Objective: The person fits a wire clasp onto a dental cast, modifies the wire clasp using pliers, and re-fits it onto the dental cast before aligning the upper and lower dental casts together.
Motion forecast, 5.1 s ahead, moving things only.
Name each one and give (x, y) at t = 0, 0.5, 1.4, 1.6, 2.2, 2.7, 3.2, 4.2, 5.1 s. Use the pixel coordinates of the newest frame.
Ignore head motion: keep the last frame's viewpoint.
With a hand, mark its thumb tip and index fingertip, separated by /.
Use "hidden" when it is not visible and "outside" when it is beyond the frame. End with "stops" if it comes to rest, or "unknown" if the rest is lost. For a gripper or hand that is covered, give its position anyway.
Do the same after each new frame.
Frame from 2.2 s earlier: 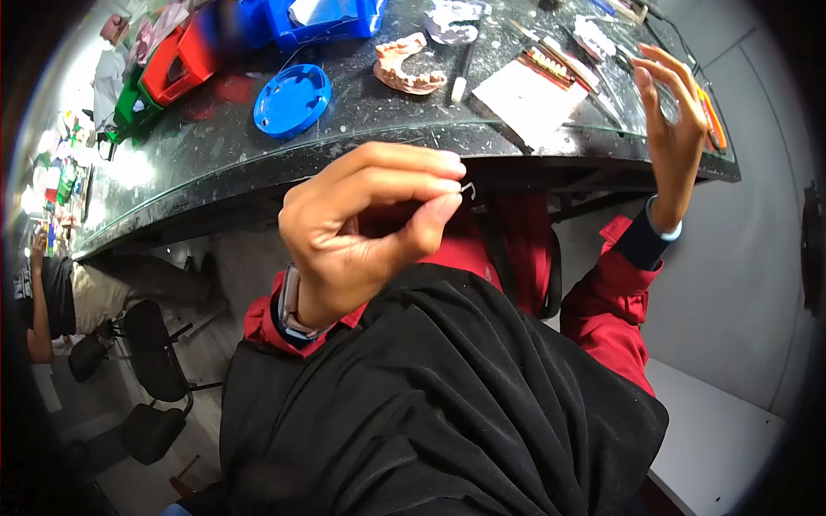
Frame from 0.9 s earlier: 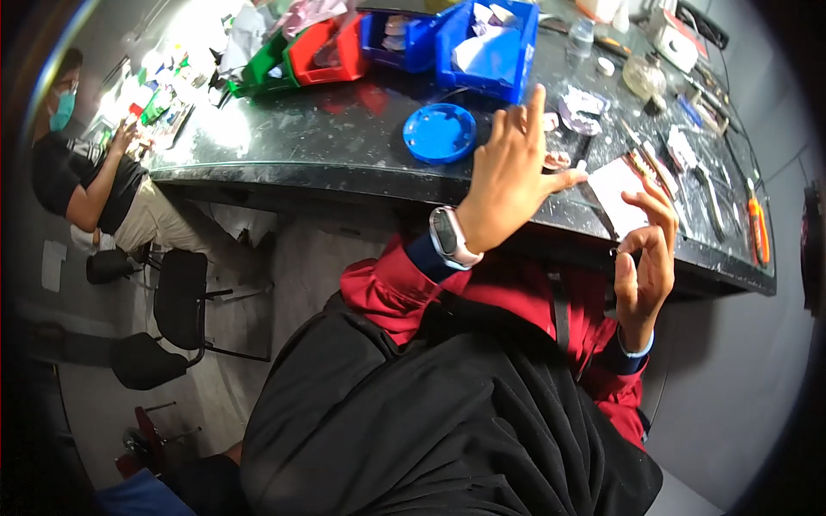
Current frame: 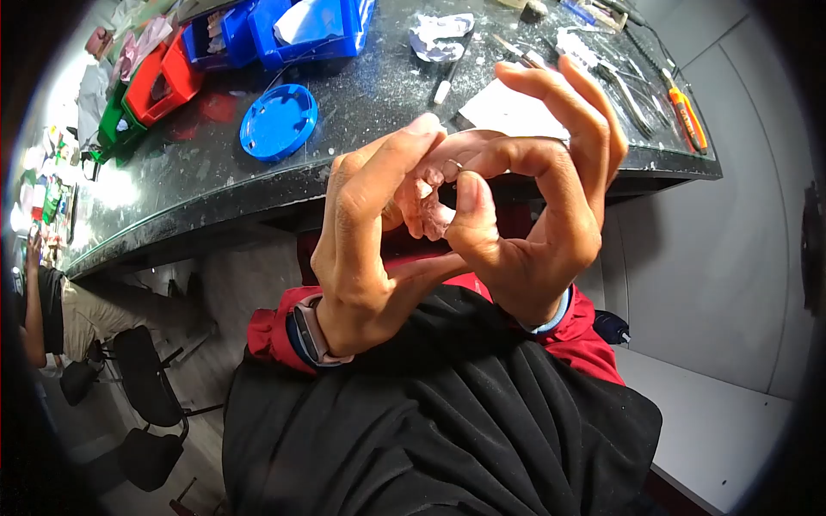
small bent wire clasp: (454, 165) (460, 177) hidden hidden hidden hidden (484, 247) (479, 221) (474, 208)
pink dental cast: (432, 191) (431, 199) (434, 224) (436, 226) (458, 252) (465, 257) (471, 259) (457, 248) (456, 240)
left hand: (490, 255)/(410, 126) (488, 253)/(432, 156) (490, 284)/(448, 166) (486, 279)/(439, 165) (505, 303)/(464, 219) (499, 303)/(466, 234) (509, 314)/(479, 242) (497, 333)/(468, 190) (478, 353)/(473, 178)
right hand: (473, 178)/(490, 163) (474, 183)/(488, 168) (473, 199)/(479, 158) (475, 207)/(481, 150) (492, 239)/(700, 181) (462, 252)/(672, 273) (461, 249)/(608, 250) (490, 218)/(661, 152) (516, 228)/(644, 154)

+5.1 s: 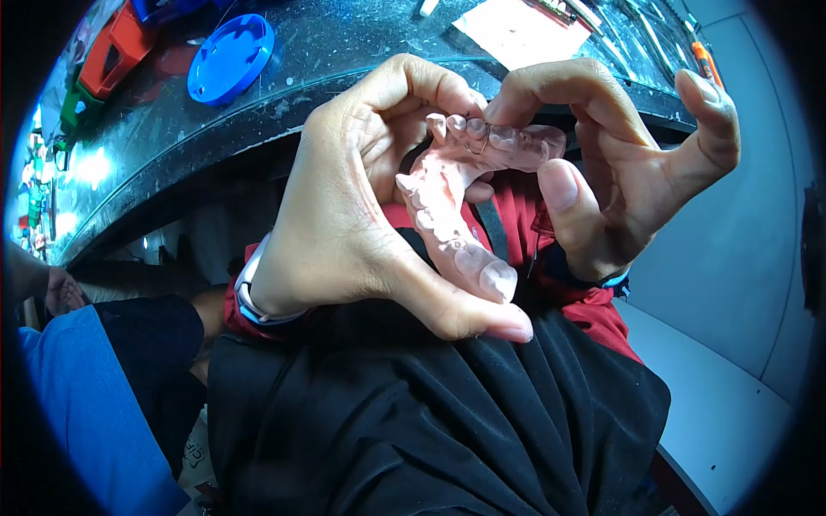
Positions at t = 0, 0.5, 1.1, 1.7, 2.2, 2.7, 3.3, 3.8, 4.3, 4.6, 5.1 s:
small bent wire clasp: (478, 137) (482, 141) (499, 176) (516, 205) (532, 234) (523, 225) (534, 219) (536, 219) (532, 208) (550, 174) (575, 122)
pink dental cast: (449, 187) (452, 188) (459, 213) (478, 243) (500, 256) (496, 243) (496, 239) (496, 240) (496, 234) (475, 208) (364, 11)
left hand: (479, 343)/(474, 97) (493, 297)/(476, 108) (493, 298)/(475, 143) (544, 300)/(538, 201) (530, 301)/(531, 219) (512, 309)/(520, 212) (517, 302)/(519, 207) (520, 308)/(519, 213) (524, 308)/(518, 201) (529, 286)/(494, 144) (438, 45)/outside
right hand: (539, 171)/(751, 94) (484, 186)/(758, 125) (491, 213)/(771, 151) (517, 239)/(790, 173) (501, 250)/(799, 204) (478, 260)/(800, 237) unknown

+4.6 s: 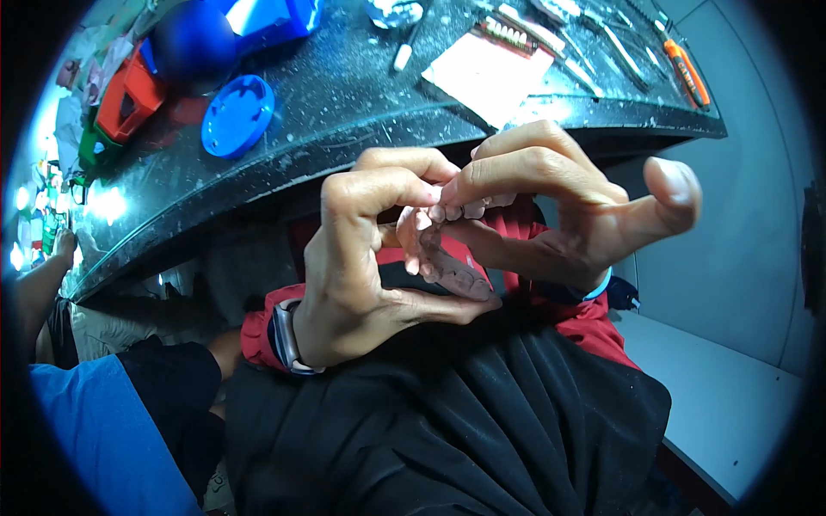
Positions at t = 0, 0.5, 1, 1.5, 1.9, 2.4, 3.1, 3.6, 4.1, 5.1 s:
small bent wire clasp: (474, 206) (493, 161) (474, 185) (437, 205) (454, 217) (459, 243) (459, 295) (499, 338) (503, 324) (493, 296)
pink dental cast: (432, 239) (346, 73) stops
steel pliers: (647, 49) (647, 49) (647, 49) (647, 49) (647, 49) (677, 37) (663, 49) (557, 304) (544, 297) (539, 269)
left hand: (495, 300)/(432, 189) (408, 99)/(325, 38) (463, 218)/(470, 193) (452, 235)/(436, 214) (470, 246)/(454, 225) (486, 272)/(464, 252) (474, 308)/(460, 295) (513, 357)/(484, 333) (500, 345)/(492, 320) (511, 309)/(503, 290)
right hand: (431, 228)/(669, 141) (464, 160)/(694, 126) (474, 222)/(509, 184) (622, 37)/(643, 41) (641, 26)/(652, 33) (652, 30)/(664, 37) (641, 17)/(652, 23) (572, 329)/(592, 277) (562, 318)/(580, 269) (543, 282)/(565, 250)

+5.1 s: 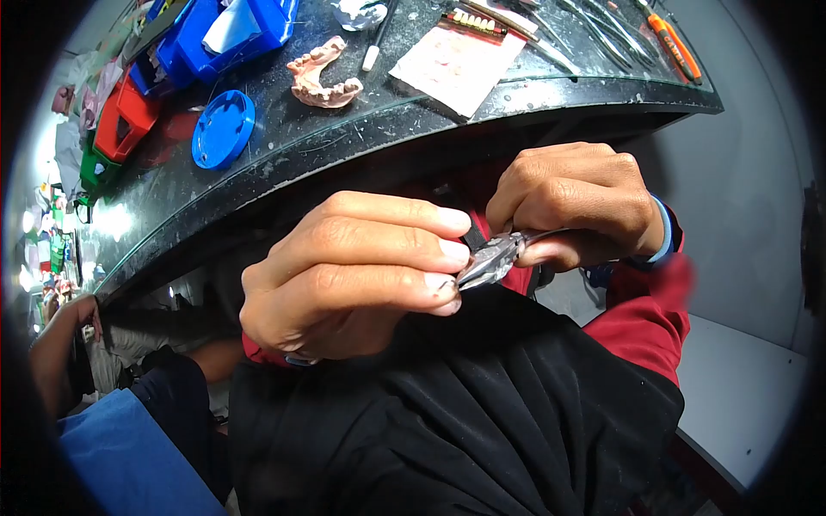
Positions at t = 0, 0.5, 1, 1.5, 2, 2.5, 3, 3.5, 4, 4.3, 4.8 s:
small bent wire clasp: (450, 285) (450, 295) (453, 300) (414, 232) hidden hidden hidden (308, 157) (320, 183) (333, 198) (320, 203)
pink dental cast: (318, 76) (318, 76) (318, 76) (318, 76) (318, 76) (318, 76) (317, 80) (353, 190) (362, 213) (377, 217) (375, 216)
steel pliers: (498, 255) (497, 265) (498, 268) (560, 116) (616, 22) stops
left hand: (469, 298)/(448, 277) (465, 305)/(447, 286) (473, 306)/(433, 300) (439, 238)/(414, 224) (422, 180)/(423, 156) (414, 180)/(433, 144) (357, 97)/(248, 26) (426, 251)/(227, 101) (416, 291)/(286, 143) (407, 289)/(292, 170) (421, 284)/(319, 180)
right hand: (507, 269)/(533, 235) (504, 267)/(528, 241) (513, 282)/(539, 241) (562, 130)/(574, 119) (581, 19)/outside (458, 158)/(455, 133) (444, 116)/outside (353, 166)/outside unknown

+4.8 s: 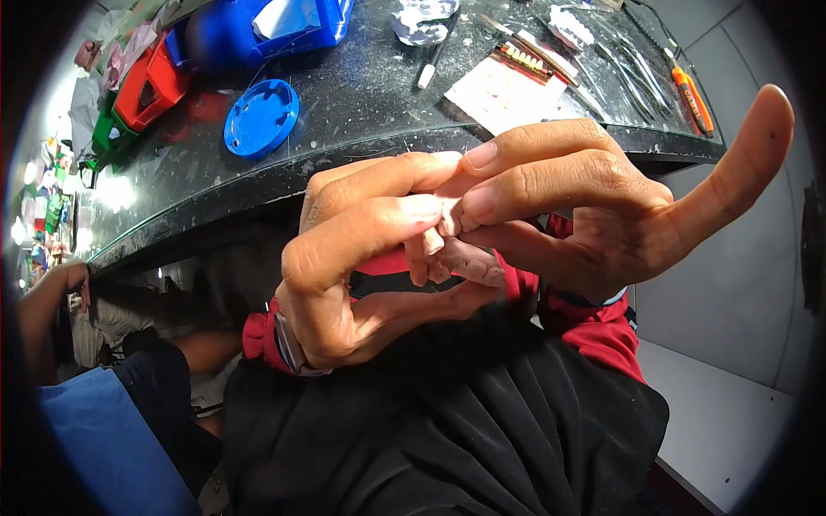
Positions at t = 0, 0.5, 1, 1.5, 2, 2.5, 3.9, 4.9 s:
small bent wire clasp: (456, 222) (463, 197) (464, 194) (472, 211) (510, 270) (498, 267) (496, 255) (483, 247)
pink dental cast: (445, 235) (437, 230) (440, 228) (447, 236) (487, 257) (482, 259) (478, 241) (465, 250)
left hand: (472, 301)/(442, 198) (480, 335)/(397, 151) (481, 329)/(409, 150) (477, 331)/(421, 187) (508, 297)/(468, 274) (511, 316)/(476, 270) (497, 274)/(471, 260) (489, 305)/(481, 225)

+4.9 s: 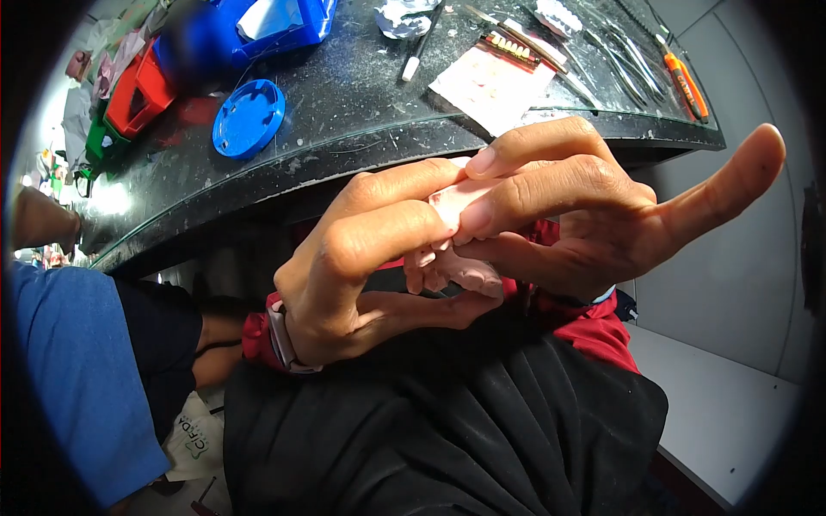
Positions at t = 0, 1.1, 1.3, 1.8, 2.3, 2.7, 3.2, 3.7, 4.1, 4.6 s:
small bent wire clasp: (458, 236) (463, 226) (462, 215) (456, 204) (453, 191) (453, 192) (456, 196) (480, 226) (487, 254) (479, 255)
pink dental cast: (449, 241) (448, 243) (442, 239) (436, 231) (433, 221) (433, 221) (436, 226) (460, 248) (487, 248) (481, 252)
left hand: (477, 298)/(458, 214) (466, 298)/(454, 213) (465, 301)/(446, 194) (471, 295)/(434, 174) (472, 295)/(434, 172) (479, 293)/(437, 170) (480, 297)/(435, 174) (482, 301)/(462, 212) (488, 297)/(486, 246) (491, 309)/(504, 263)
right hand: (483, 241)/(609, 202) (462, 237)/(680, 148) (457, 231)/(756, 146) (458, 206)/(526, 159) (464, 203)/(754, 135) (465, 200)/(768, 151) (458, 209)/(761, 140) (470, 244)/(784, 131) (483, 271)/(677, 169) (467, 244)/(499, 224)

